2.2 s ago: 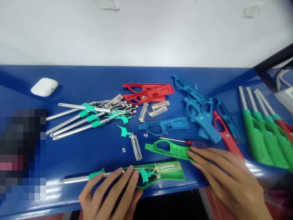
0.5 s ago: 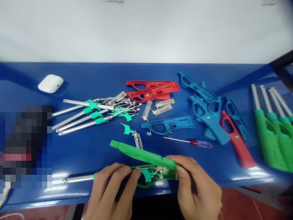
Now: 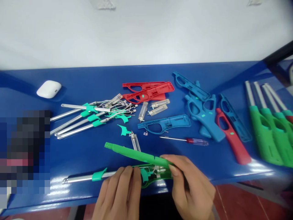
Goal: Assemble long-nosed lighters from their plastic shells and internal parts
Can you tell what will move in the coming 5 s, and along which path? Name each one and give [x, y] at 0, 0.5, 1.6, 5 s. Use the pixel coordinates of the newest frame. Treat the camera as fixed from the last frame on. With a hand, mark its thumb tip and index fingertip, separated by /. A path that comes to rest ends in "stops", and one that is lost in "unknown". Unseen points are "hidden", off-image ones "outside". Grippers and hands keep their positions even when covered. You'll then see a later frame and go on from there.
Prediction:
green lighter body with metal nozzle: [145, 175] [144, 176] [139, 178] [139, 196]
green shell cover half: [141, 156] [140, 159] [154, 180] [152, 192]
left hand: [127, 189]/[137, 171] [118, 183]/[135, 171] [108, 190]/[129, 173] unknown
right hand: [175, 165]/[164, 161] [177, 166]/[166, 162] [179, 185]/[174, 169] [165, 199]/[160, 188]

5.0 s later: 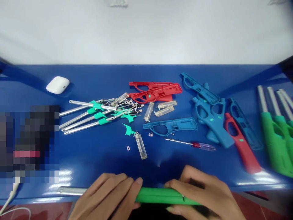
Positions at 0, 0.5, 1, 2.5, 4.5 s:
green lighter body with metal nozzle: [143, 197] [145, 183] [144, 182] [140, 167] [141, 165]
green shell cover half: [156, 194] [159, 180] [156, 179] [153, 165] [155, 161]
red-handled screwdriver: [194, 144] [194, 144] [194, 144] [215, 154] [223, 184]
right hand: [169, 202]/[164, 190] [167, 183]/[164, 176] [161, 185]/[156, 175] [238, 161]/[238, 162] [250, 201]/[249, 192]

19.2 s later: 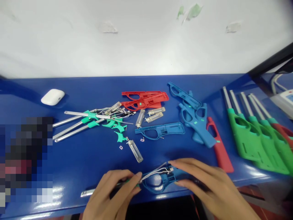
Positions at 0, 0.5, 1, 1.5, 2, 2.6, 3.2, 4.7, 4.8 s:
blue shell half: [168, 178] [168, 177] [167, 177] [166, 176] [164, 175] [164, 174] [165, 171] stops
right hand: [179, 180]/[169, 163] [179, 179]/[168, 164] [179, 181]/[168, 168] [177, 181]/[168, 166] [172, 172]/[168, 167] [173, 171]/[168, 173] [179, 180]/[170, 177] stops

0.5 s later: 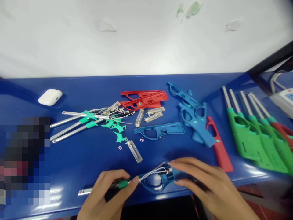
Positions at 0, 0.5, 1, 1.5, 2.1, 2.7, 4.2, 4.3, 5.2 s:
blue shell half: [168, 177] [167, 177] [166, 176] [164, 175] [163, 174] [165, 171] stops
right hand: [178, 179]/[167, 164] [178, 181]/[167, 168] [177, 181]/[168, 166] [172, 172]/[168, 167] [173, 171]/[168, 174] [179, 180]/[170, 177] [179, 179]/[170, 176] [178, 179]/[170, 176] [177, 180]/[169, 177]

